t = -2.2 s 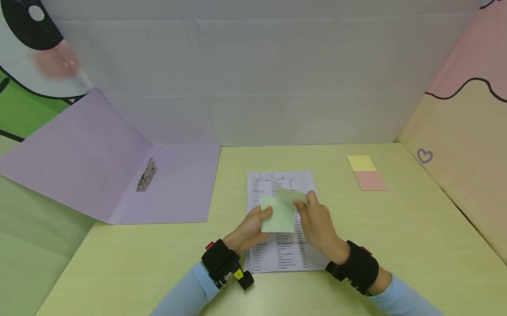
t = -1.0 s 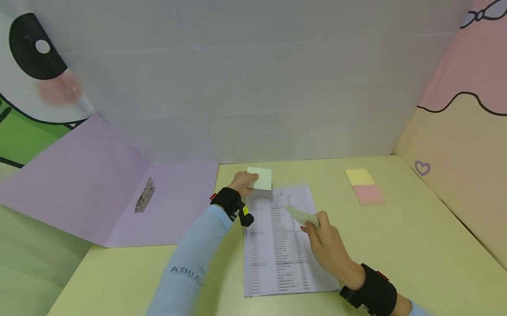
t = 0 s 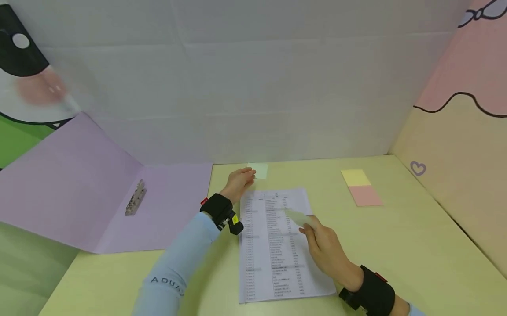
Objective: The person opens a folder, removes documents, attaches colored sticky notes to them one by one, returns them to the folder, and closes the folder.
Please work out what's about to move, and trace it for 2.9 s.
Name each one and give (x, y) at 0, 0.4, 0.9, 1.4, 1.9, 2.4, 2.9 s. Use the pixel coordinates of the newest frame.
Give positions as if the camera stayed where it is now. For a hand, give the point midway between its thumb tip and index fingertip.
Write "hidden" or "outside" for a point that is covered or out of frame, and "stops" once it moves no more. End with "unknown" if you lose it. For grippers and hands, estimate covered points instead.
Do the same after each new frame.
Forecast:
single green sticky note: (300, 219) (290, 223) (284, 232) (280, 240) (282, 258) (280, 258) (276, 234)
left hand: (246, 170) (258, 206) (261, 227) (257, 233) (256, 247) (255, 244) (253, 226)
right hand: (294, 223) (292, 222) (287, 232) (274, 244) (281, 244) (281, 237) (275, 219)

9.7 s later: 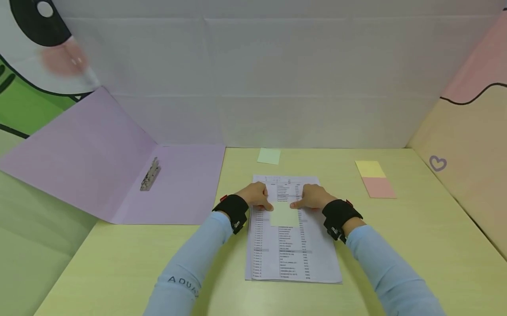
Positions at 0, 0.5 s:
left hand: (261, 203) (261, 230)

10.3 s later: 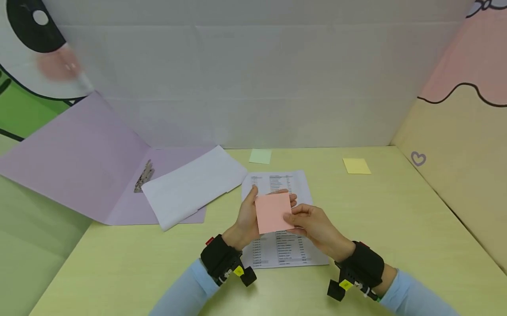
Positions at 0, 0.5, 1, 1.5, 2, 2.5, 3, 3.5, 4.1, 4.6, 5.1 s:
pink sticky note pad: (274, 212) (275, 215) (276, 217) (277, 221) (281, 224) (281, 226) (279, 226) (279, 226) (279, 225) (281, 224) (281, 179)
single pink sticky note: hidden hidden hidden (277, 218) (279, 214) (281, 212) (281, 211) (284, 210) (294, 207) (297, 207) (310, 206)
left hand: (266, 186) (270, 188) (271, 190) (273, 194) (277, 194) (277, 195) (275, 198) (272, 198) (270, 199) (273, 197) (270, 170)
right hand: (278, 216) (280, 225) (277, 229) (279, 226) (272, 220) (274, 219) (274, 219) (279, 218) (289, 208) (294, 209) (310, 210)

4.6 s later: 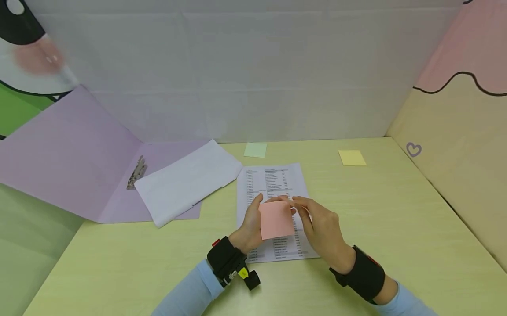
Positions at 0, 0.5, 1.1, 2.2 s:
pink sticky note pad: (276, 219) (276, 173) (287, 174) (274, 151)
single pink sticky note: (292, 203) (306, 202) (316, 202) (308, 205)
left hand: (268, 193) (266, 164) (275, 170) (275, 177)
right hand: (289, 205) (306, 206) (315, 204) (307, 208)

